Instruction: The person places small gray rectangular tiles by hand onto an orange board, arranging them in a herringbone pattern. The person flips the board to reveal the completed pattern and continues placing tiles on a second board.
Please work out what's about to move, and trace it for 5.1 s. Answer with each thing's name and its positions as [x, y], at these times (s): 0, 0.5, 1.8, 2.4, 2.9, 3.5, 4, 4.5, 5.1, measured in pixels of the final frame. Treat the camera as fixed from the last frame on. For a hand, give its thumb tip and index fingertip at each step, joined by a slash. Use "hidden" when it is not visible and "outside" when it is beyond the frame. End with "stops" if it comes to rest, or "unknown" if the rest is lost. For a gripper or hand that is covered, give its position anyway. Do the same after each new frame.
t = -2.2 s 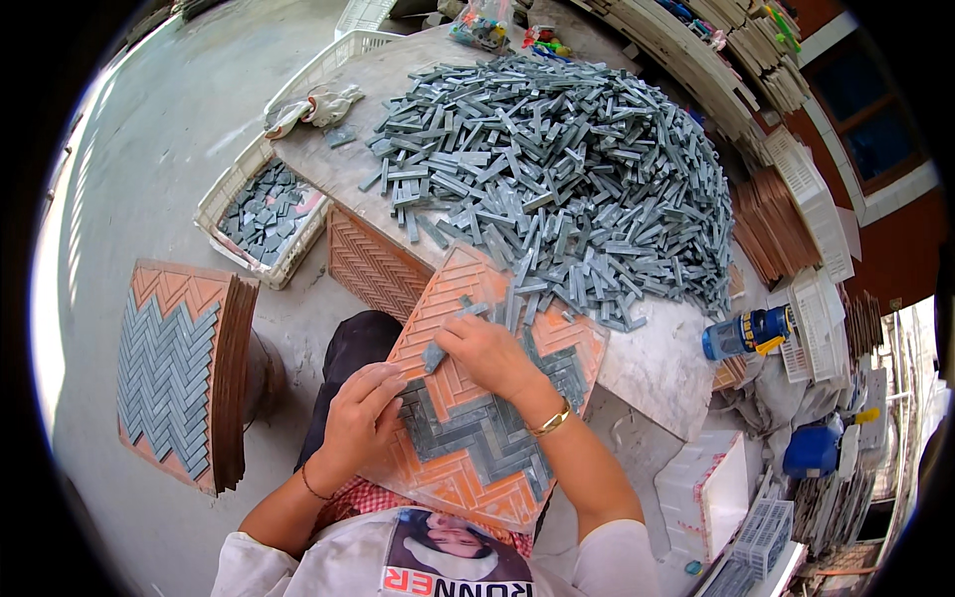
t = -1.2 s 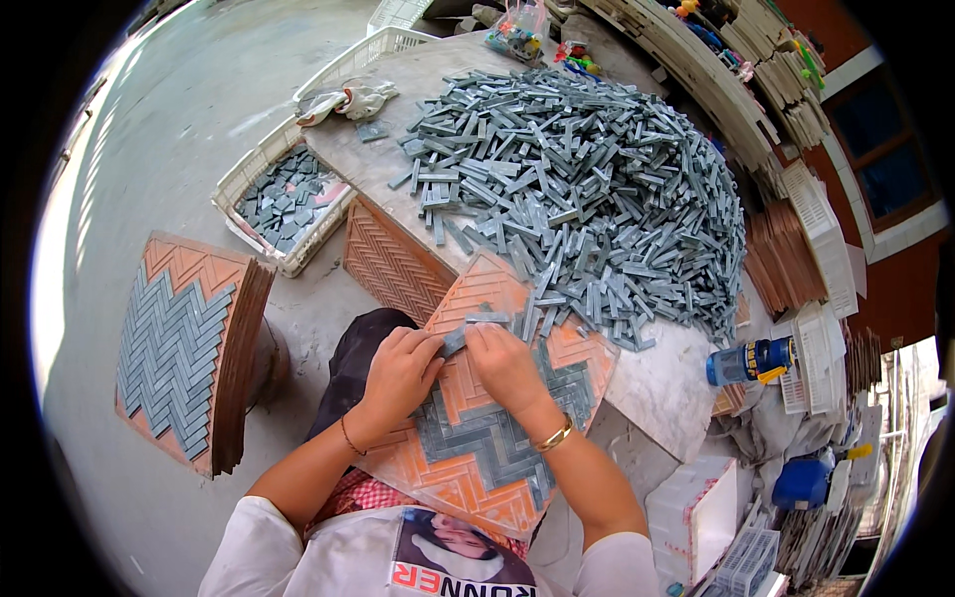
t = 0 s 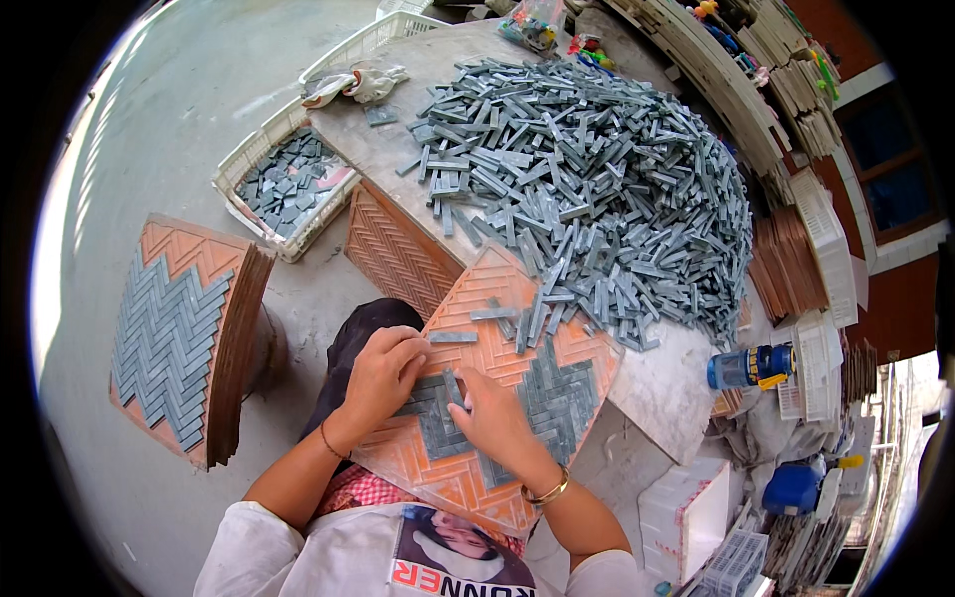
small gray rectangular tile: [494, 313] [494, 313] [485, 314] [490, 393] [488, 396] hidden hidden hidden hidden
small gray rectangular tile: hidden hidden hidden [520, 329] [520, 329] [518, 336] [499, 379] hidden hidden
left hand: [421, 360]/[425, 347] [440, 404]/[449, 377] [462, 417]/[465, 367] [453, 434]/[458, 382] [463, 454]/[473, 400] [487, 447]/[496, 397] [465, 415]/[477, 397] [487, 417]/[503, 378] [478, 455]/[482, 397]
right hand: [453, 404]/[461, 377] [465, 363]/[467, 340] [492, 334]/[492, 317] [505, 389]/[504, 381] [498, 392]/[501, 387] [513, 353]/[526, 340] [510, 384]/[512, 369] [524, 369]/[530, 362] [496, 341]/[509, 333]

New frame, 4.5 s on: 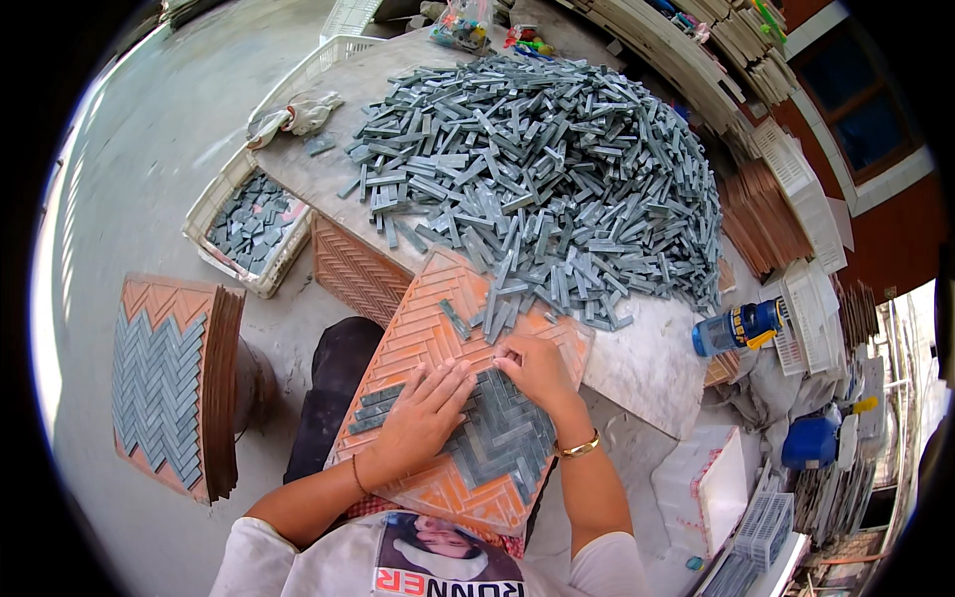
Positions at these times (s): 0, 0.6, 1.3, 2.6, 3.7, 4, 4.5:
small gray rectangular tile: [455, 319] [458, 325] [436, 379] hidden hidden hidden hidden
small gray rectangular tile: hidden hidden hidden [482, 315] [482, 315] [482, 315] [462, 339]
left hand: [460, 420]/[469, 379] [459, 459]/[453, 400] [429, 418]/[427, 369] [450, 414]/[442, 358] [448, 430]/[446, 379] [461, 425]/[456, 370] [463, 431]/[461, 379]
right hand: [492, 367]/[498, 359] [461, 343]/[471, 333] [448, 370]/[460, 360] [463, 341]/[466, 334] [485, 358]/[481, 353] [485, 347]/[485, 342] [482, 345]/[482, 333]

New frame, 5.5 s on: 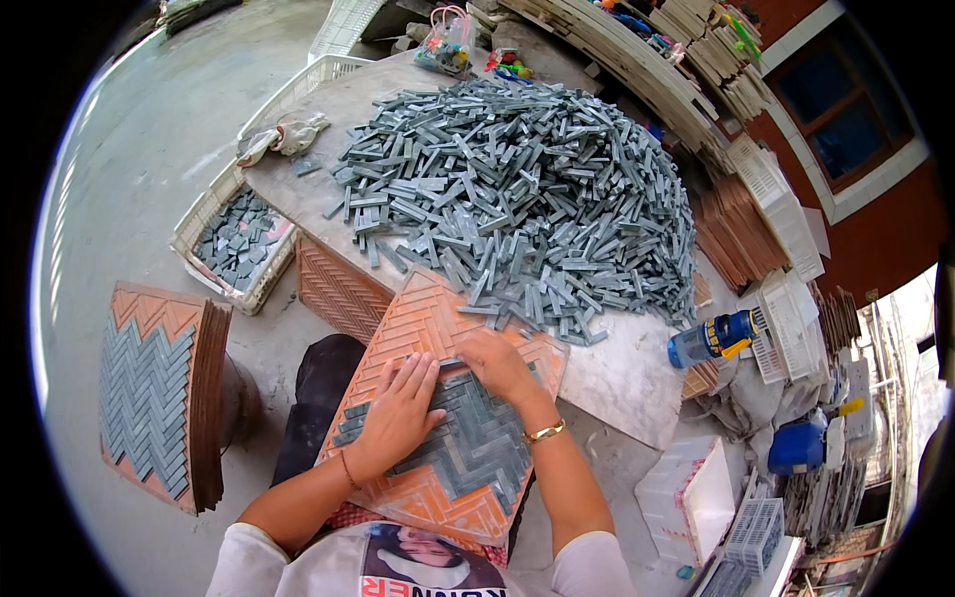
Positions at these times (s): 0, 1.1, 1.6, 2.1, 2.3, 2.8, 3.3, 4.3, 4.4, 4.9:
small gray rectangular tile: hidden [467, 319] [446, 357] [428, 357] [428, 356] [426, 360] hidden hidden hidden hidden
small gray rectangular tile: hidden hidden hidden hidden hidden hidden hidden hidden [483, 297] [466, 355]
left hand: [441, 413]/[435, 362] [450, 434]/[442, 380] [441, 458]/[436, 407] [433, 457]/[431, 409] [429, 454]/[430, 410] [421, 442]/[423, 401] [439, 430]/[437, 379] [429, 367]/[430, 322] [435, 363]/[436, 321] [438, 404]/[435, 356]
right hand: [462, 358]/[459, 351] [484, 347]/[489, 339] [455, 368]/[461, 360] [433, 375]/[440, 363] [435, 372]/[438, 360] [436, 368]/[436, 358] [456, 338]/[454, 322] [463, 322]/[473, 321] [470, 302]/[483, 297] [479, 349]/[473, 342]

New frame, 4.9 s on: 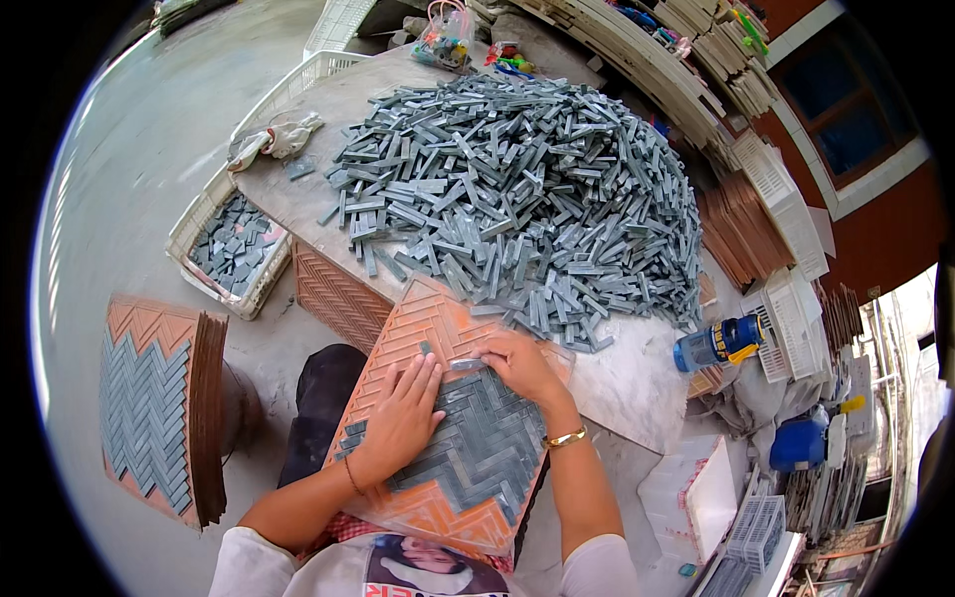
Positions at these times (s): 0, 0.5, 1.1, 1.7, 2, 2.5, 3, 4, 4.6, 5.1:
small gray rectangular tile: hidden hidden hidden hidden hidden [511, 346] [476, 364] hidden hidden hidden
left hand: [441, 414]/[438, 365] [446, 426]/[440, 377] [445, 427]/[444, 387] [448, 427]/[445, 386] [448, 428]/[445, 387] [466, 431]/[456, 378] [471, 432]/[459, 379] unknown
right hand: [482, 357]/[476, 350] [465, 363]/[462, 359] [466, 371]/[463, 363] [469, 369]/[466, 363] [470, 368]/[466, 362] [504, 347]/[500, 332] [478, 364]/[478, 358] [489, 337]/[488, 330] [497, 343]/[501, 340] [526, 323]/[545, 314]

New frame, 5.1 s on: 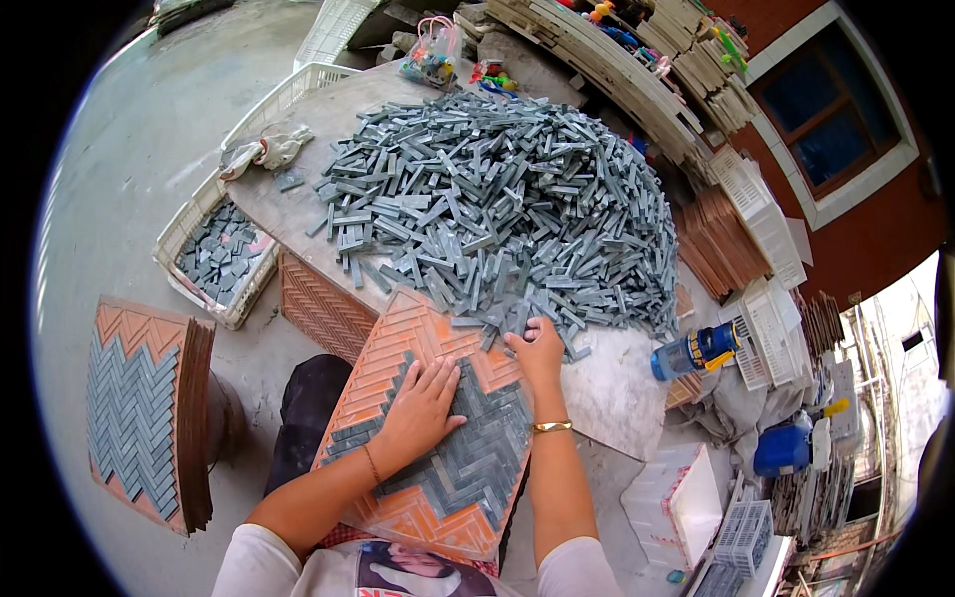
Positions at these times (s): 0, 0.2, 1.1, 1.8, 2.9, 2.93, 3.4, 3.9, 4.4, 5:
small gray rectangular tile: [525, 334] [517, 344] [428, 356] [425, 358] hidden hidden hidden hidden hidden hidden
small gray rectangular tile: hidden hidden hidden hidden hidden hidden [463, 313] [390, 386] [367, 416] hidden
left hand: [463, 421]/[455, 369] [461, 425]/[454, 373] [441, 459]/[435, 406] [441, 457]/[437, 407] [441, 433]/[437, 381] [443, 427]/[438, 374] [448, 434]/[436, 378] [352, 476]/[347, 442] [349, 437]/[348, 414] [356, 427]/[354, 421]
right hand: [506, 336]/[525, 327] [511, 337]/[523, 331] [430, 372]/[439, 362] [434, 365]/[438, 357] [438, 347]/[439, 337] [443, 344]/[444, 332] [468, 326]/[465, 317] [409, 386]/[405, 367] [386, 415]/[381, 407] [451, 293]/[456, 287]

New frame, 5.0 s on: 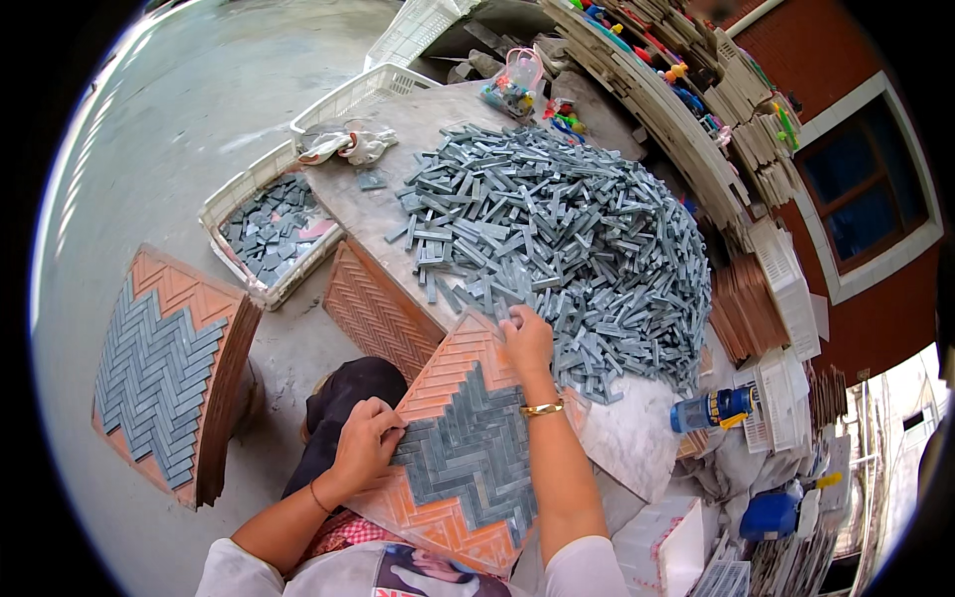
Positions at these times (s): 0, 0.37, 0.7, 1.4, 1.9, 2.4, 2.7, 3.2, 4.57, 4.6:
small gray rectangular tile: [504, 315] [428, 404] [415, 414] hidden hidden hidden hidden hidden hidden hidden
small gray rectangular tile: hidden hidden hidden [502, 317] [433, 400] [431, 403] hidden hidden hidden hidden
small gray rectangular tile: hidden hidden hidden hidden hidden hidden [494, 318] [468, 349] hidden hidden
left hand: [400, 433]/[400, 427] [402, 432]/[399, 419] [403, 430]/[399, 407] [423, 450]/[428, 408] [419, 473]/[417, 423] [424, 458]/[415, 404] [441, 445]/[435, 389] unknown
right hand: [507, 322]/[512, 317] [441, 402]/[437, 395] [429, 410]/[425, 403] [497, 325]/[510, 317] [446, 399]/[443, 388] [438, 398]/[435, 392] [490, 327]/[493, 314] [485, 354]/[487, 348] [470, 335]/[480, 327] [466, 347]/[475, 339]

